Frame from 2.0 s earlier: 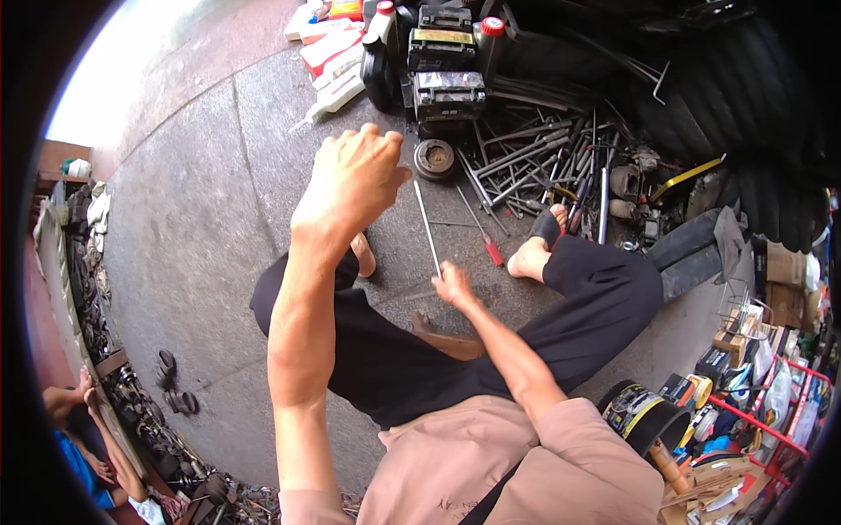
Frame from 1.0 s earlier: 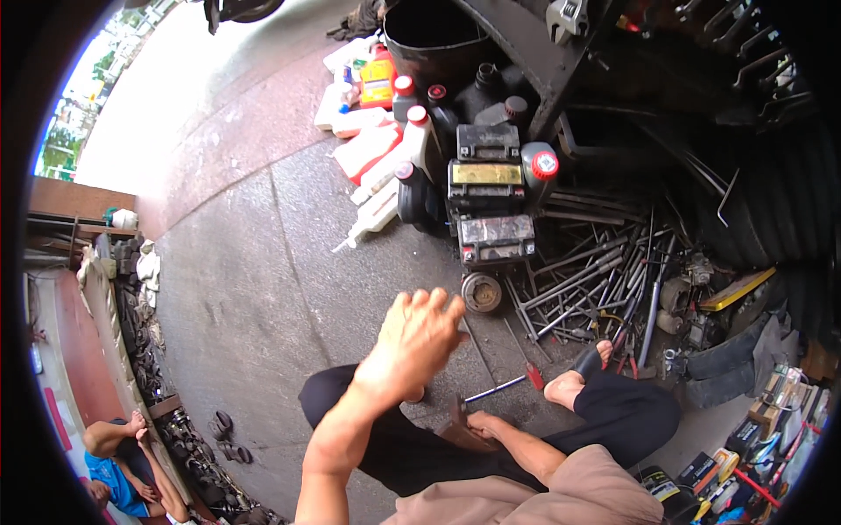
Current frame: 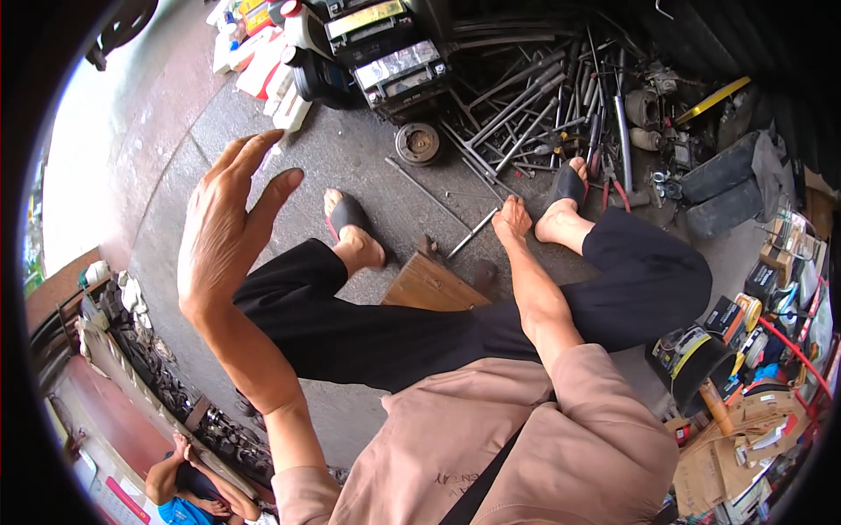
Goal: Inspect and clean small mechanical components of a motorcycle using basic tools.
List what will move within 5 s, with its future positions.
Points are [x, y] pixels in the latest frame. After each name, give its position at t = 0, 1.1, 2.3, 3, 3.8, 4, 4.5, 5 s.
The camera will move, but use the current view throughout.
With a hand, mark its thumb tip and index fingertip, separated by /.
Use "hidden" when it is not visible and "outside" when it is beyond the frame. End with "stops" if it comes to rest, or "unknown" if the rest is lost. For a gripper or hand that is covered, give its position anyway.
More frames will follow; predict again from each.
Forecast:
red-handled screwdriver: [501, 199] [514, 48] [452, 13] [464, 17] [431, 18] [419, 25] [423, 21] [417, 0]
left hand: [299, 171]/[282, 133] [303, 126]/[282, 109] [316, 142]/[311, 128] [315, 143]/[309, 130] [326, 135]/[318, 123] [341, 139]/[334, 116] [384, 160]/[390, 99] [390, 168]/[388, 99]
right hand: [500, 210]/[510, 200] [542, 50]/[554, 37] [468, 6]/outside [488, 5]/[507, 1] [441, 20]/[461, 1] [425, 10]/outside [424, 13]/[446, 1] outside/[424, 1]

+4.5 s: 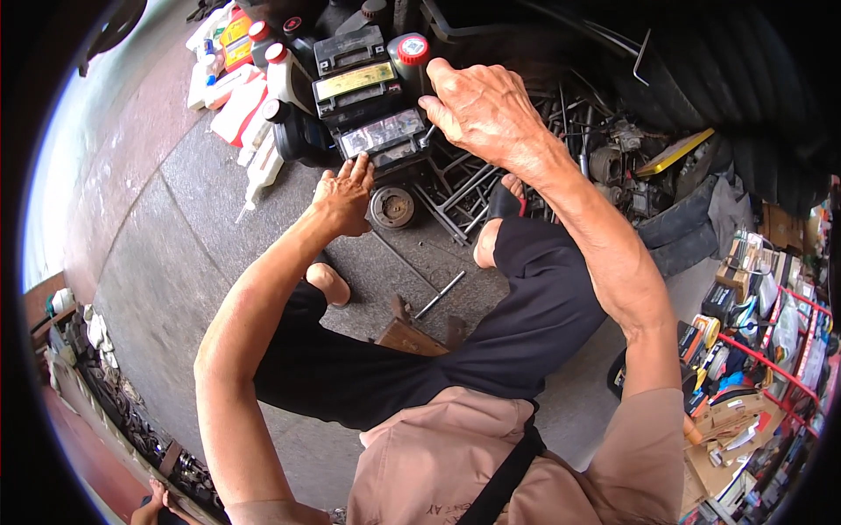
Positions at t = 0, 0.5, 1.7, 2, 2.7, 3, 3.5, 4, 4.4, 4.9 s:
red-handled screwdriver: [435, 125] [433, 102] [429, 131] [432, 127] [439, 120] [437, 113] [439, 120] [396, 127] [371, 140] [372, 135]
left hand: [363, 229]/[369, 165] [369, 238]/[368, 165] [359, 220]/[361, 169] [334, 192]/[329, 167] [337, 181]/[321, 166] [326, 180]/[315, 160] [322, 180]/[310, 161] [329, 185]/[321, 166] [334, 189]/[330, 163] [337, 185]/[334, 157]
right hand: [425, 98]/[449, 86] [424, 39]/[426, 84] [424, 92]/[442, 79] [417, 101]/[445, 80] [453, 87]/[453, 66] [418, 83]/[451, 73] [446, 88]/[451, 67] [400, 106]/[409, 83] [371, 126]/[387, 111] [375, 116]/[373, 93]

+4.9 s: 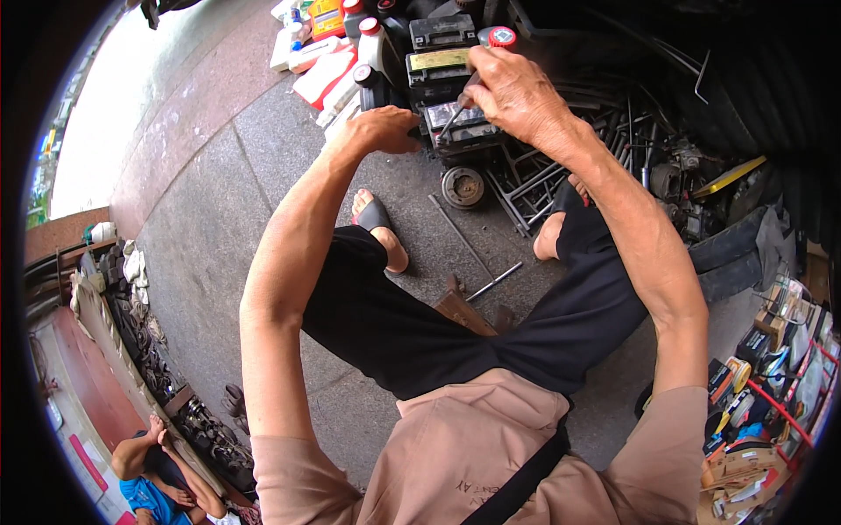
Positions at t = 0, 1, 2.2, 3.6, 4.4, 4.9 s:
red-handled screwdriver: [465, 101] hidden [433, 117] hidden [451, 104] hidden
left hand: [419, 150]/[418, 126] [416, 151]/[413, 126] [402, 140]/[388, 127] [433, 157]/[437, 143] [427, 159]/[440, 137] [428, 149]/[431, 142]
right hand: [470, 84]/[470, 65] [423, 94]/[436, 81] [434, 108]/[433, 75] [449, 98]/[457, 78] [454, 95]/[443, 69] [433, 100]/[431, 75]

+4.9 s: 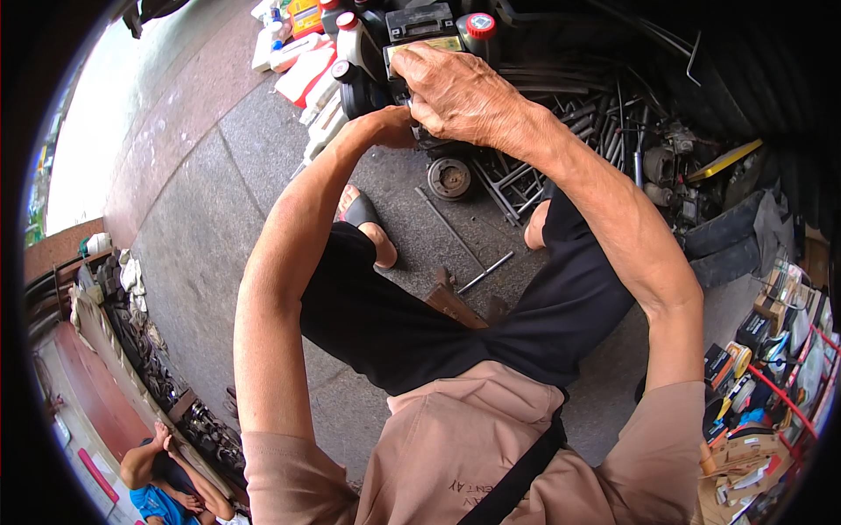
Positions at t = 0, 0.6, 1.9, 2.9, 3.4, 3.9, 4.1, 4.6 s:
left hand: [411, 142]/[414, 135] [376, 130]/[375, 118] [377, 126]/[376, 116] [385, 127]/[379, 114] stops
right hand: [407, 93]/[402, 68] [407, 87]/[407, 66] [495, 48]/[513, 42] [484, 56]/[494, 39] [483, 56]/[495, 37] [480, 61]/[493, 42] [465, 77]/[477, 52] [510, 63]/[529, 58]

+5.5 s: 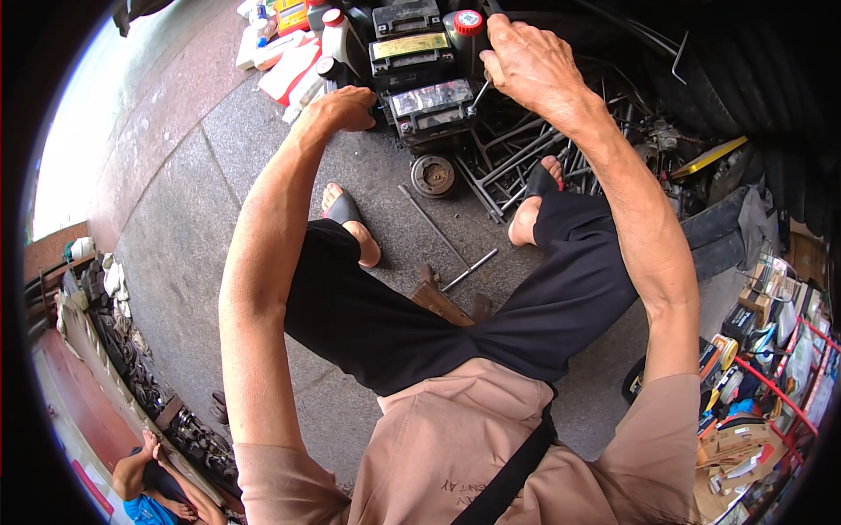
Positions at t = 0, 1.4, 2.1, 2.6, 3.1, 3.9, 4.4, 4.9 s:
left hand: [370, 124]/[364, 111] [579, 295]/[602, 245] [568, 375]/[588, 328] [367, 144]/[359, 132] [378, 137]/[370, 129] [353, 142]/[347, 130] stops

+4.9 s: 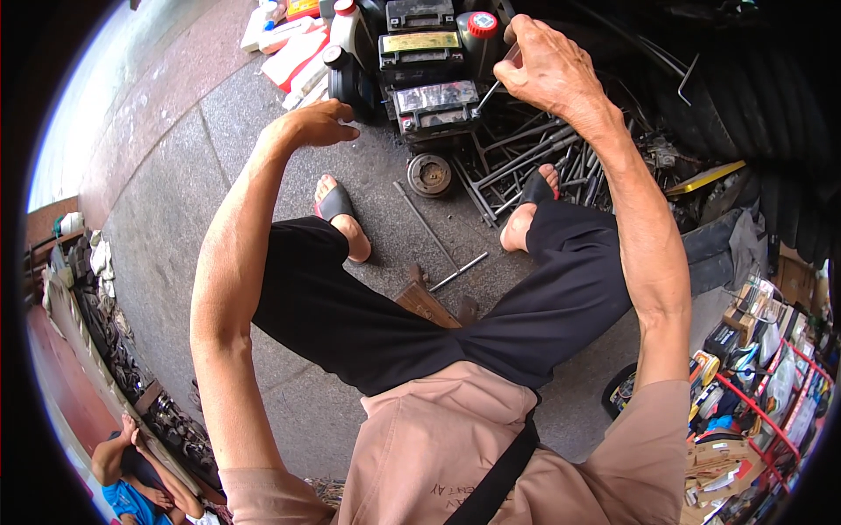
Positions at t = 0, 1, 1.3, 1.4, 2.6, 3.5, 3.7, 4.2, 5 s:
red-handled screwdriver: [503, 74] [504, 79] [505, 77] [506, 76] [440, 83] [401, 97] [390, 97] [410, 81] [419, 70]
left hand: [352, 131]/[343, 123] [353, 134]/[346, 122] [354, 134]/[346, 122] [354, 132]/[346, 120] [358, 132]/[350, 122] [363, 131]/[361, 115] [397, 124]/[400, 105] [419, 112]/[418, 107] [431, 90]/[438, 65]
right hand: [498, 55]/[519, 42] [508, 57]/[519, 45] [512, 62]/[514, 45] [512, 59]/[516, 42] [438, 66]/[451, 58] [400, 107]/[389, 82] [388, 106]/[377, 81] [402, 78]/[410, 52] [433, 50]/[450, 37]

